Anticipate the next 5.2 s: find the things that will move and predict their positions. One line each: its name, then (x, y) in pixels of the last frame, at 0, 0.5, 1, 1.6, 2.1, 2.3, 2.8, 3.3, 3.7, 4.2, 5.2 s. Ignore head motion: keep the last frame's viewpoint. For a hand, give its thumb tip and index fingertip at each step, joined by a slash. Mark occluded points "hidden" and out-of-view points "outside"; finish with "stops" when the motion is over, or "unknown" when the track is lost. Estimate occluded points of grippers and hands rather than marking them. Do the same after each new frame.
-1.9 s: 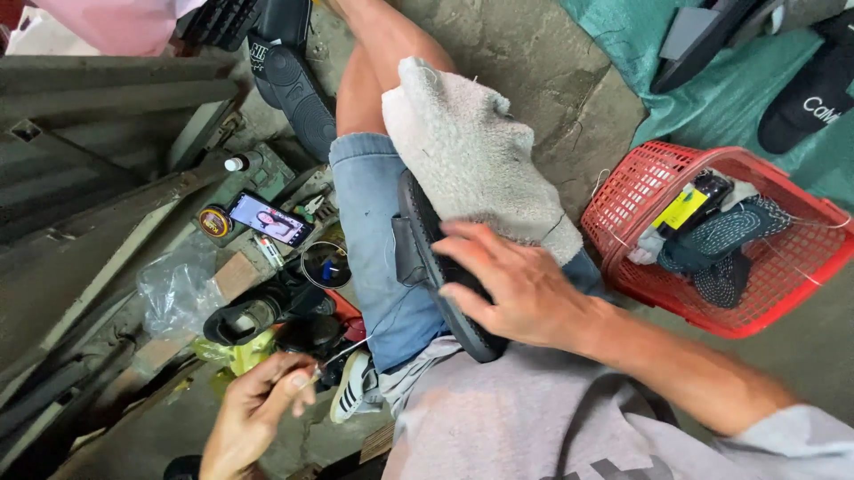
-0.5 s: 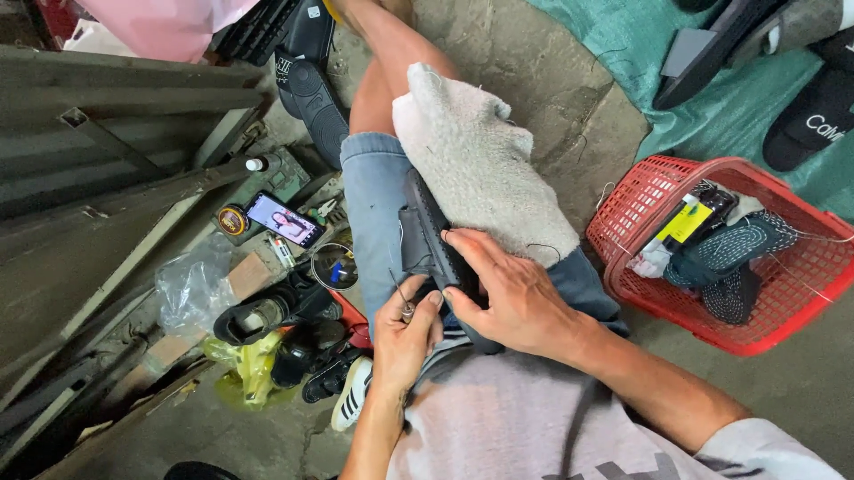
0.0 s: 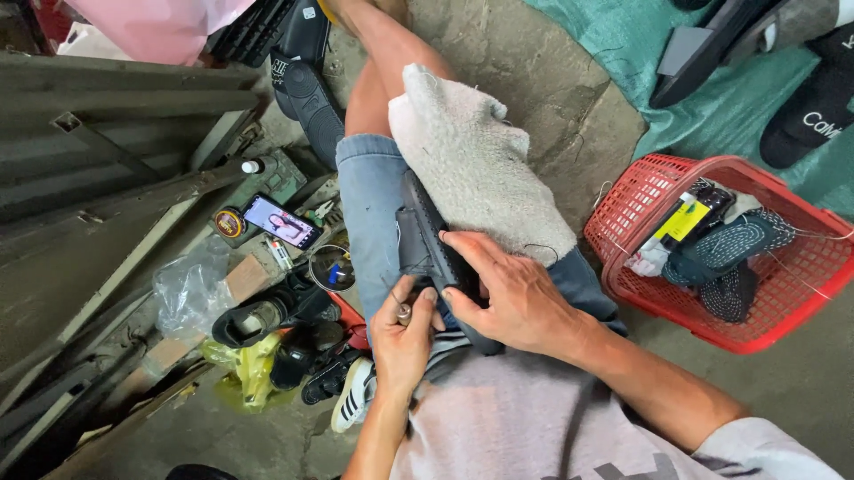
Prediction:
stitching awl: (403, 311) (424, 352) (416, 307) (390, 308) (405, 321) (409, 330) (417, 325) (385, 316) (409, 305) (411, 291) (425, 285)
left hand: (430, 292)/(431, 277) (441, 316)/(432, 342) (423, 283)/(418, 260) (420, 295)/(423, 296) (438, 319)/(429, 334) (442, 323)/(432, 344) (442, 313)/(427, 338) (394, 334)/(393, 303) (401, 326)/(416, 292) (395, 324)/(411, 288) (395, 331)/(427, 281)
right hand: (454, 292)/(443, 235) (458, 288)/(453, 237) (455, 315)/(457, 239) (482, 289)/(489, 279) (594, 260)/(597, 295) (487, 276)/(462, 247) (504, 301)/(478, 273) (453, 315)/(470, 257) (457, 309)/(471, 259) (456, 307)/(472, 256) (447, 302)/(469, 262)

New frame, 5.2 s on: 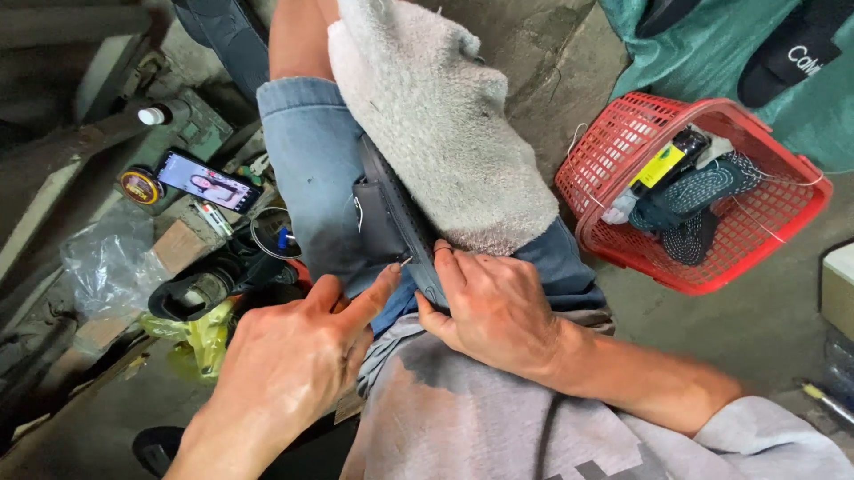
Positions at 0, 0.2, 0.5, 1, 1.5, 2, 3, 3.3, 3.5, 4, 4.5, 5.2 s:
black slide sandal: (403, 224) (402, 226) (403, 226) (403, 222) (400, 232) (410, 241) stops
stitching awl: (390, 275) (396, 271) (401, 269) (402, 259) (382, 266) (370, 257) (369, 279) (346, 297) (302, 319) (323, 322) (339, 294) (329, 310)
black thread: hidden hidden hidden hidden hidden (481, 196) (528, 194) (525, 194) (531, 193) (490, 263) (497, 244) (490, 245)
left hand: (357, 331)/(391, 270) (351, 332)/(400, 267) (354, 314)/(406, 260) (356, 281)/(406, 256) (376, 275)/(383, 251) (369, 262)/(352, 283) (396, 293)/(350, 294) (395, 298)/(324, 311) (351, 318)/(285, 329) (353, 307)/(346, 332) (357, 266)/(354, 245) (368, 289)/(359, 299)
right hand: (417, 293)/(440, 246) (417, 295)/(439, 245) (419, 293)/(439, 242) (414, 291)/(440, 242) (402, 307)/(428, 250) (536, 170)/(538, 148) (452, 279)/(392, 259) (450, 281)/(393, 264) (450, 273)/(391, 262) (500, 305)/(479, 287) (426, 328)/(424, 266) (422, 309)/(421, 246)

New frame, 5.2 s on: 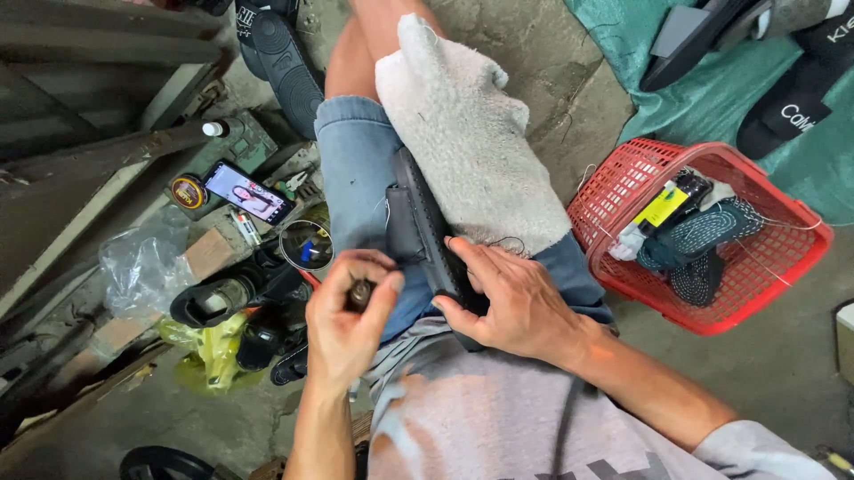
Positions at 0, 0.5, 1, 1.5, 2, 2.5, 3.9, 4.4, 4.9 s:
stitching awl: (360, 292) (382, 306) (410, 295) (380, 314) (402, 323) (416, 320) (413, 280) (418, 277) (429, 269)
black thread: (507, 243) (505, 242) (504, 243) (537, 250) (462, 256) (475, 273) (476, 260) stops
left hand: (396, 275)/(387, 284) (386, 291)/(397, 287) (408, 269)/(413, 251) (412, 298)/(411, 300) (425, 304)/(427, 298) (415, 302)/(429, 293) (372, 324)/(413, 272) (368, 326)/(414, 272) (384, 297)/(435, 261)
right hand: (442, 300)/(446, 242) (446, 296)/(444, 239) (446, 299)/(449, 244) (524, 269)/(533, 283) (482, 268)/(464, 253) (498, 297)/(472, 271) (454, 302)/(472, 254) stops

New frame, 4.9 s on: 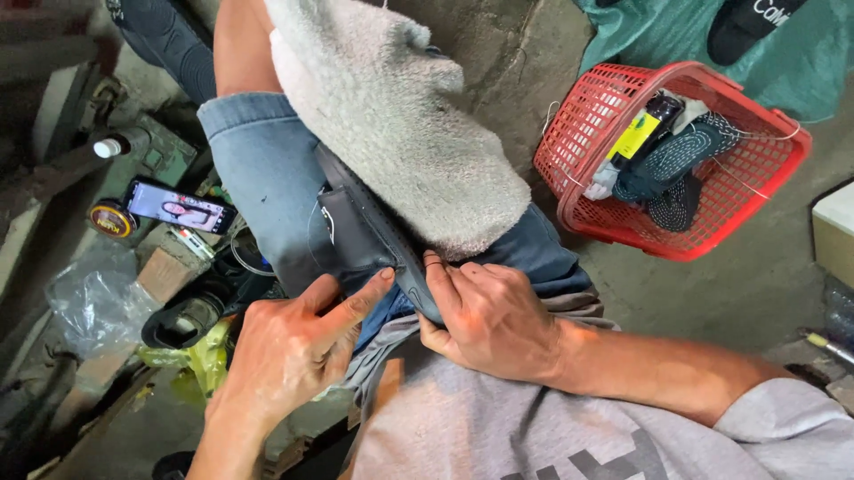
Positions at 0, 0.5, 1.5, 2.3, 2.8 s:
black slide sandal: (382, 237) (372, 259) stops
stitching awl: (382, 280) (342, 294) (359, 295) stops
black thread: (432, 261) (439, 245) (456, 204) (457, 183) (441, 220)
left hand: (338, 319)/(385, 272) (347, 306)/(341, 293) (350, 321)/(360, 293) (341, 308)/(350, 298) (378, 308)/(359, 288)
right hand: (416, 311)/(428, 255) (412, 309)/(415, 270) (490, 227)/(491, 209) (412, 269)/(411, 254) (414, 280)/(396, 264)

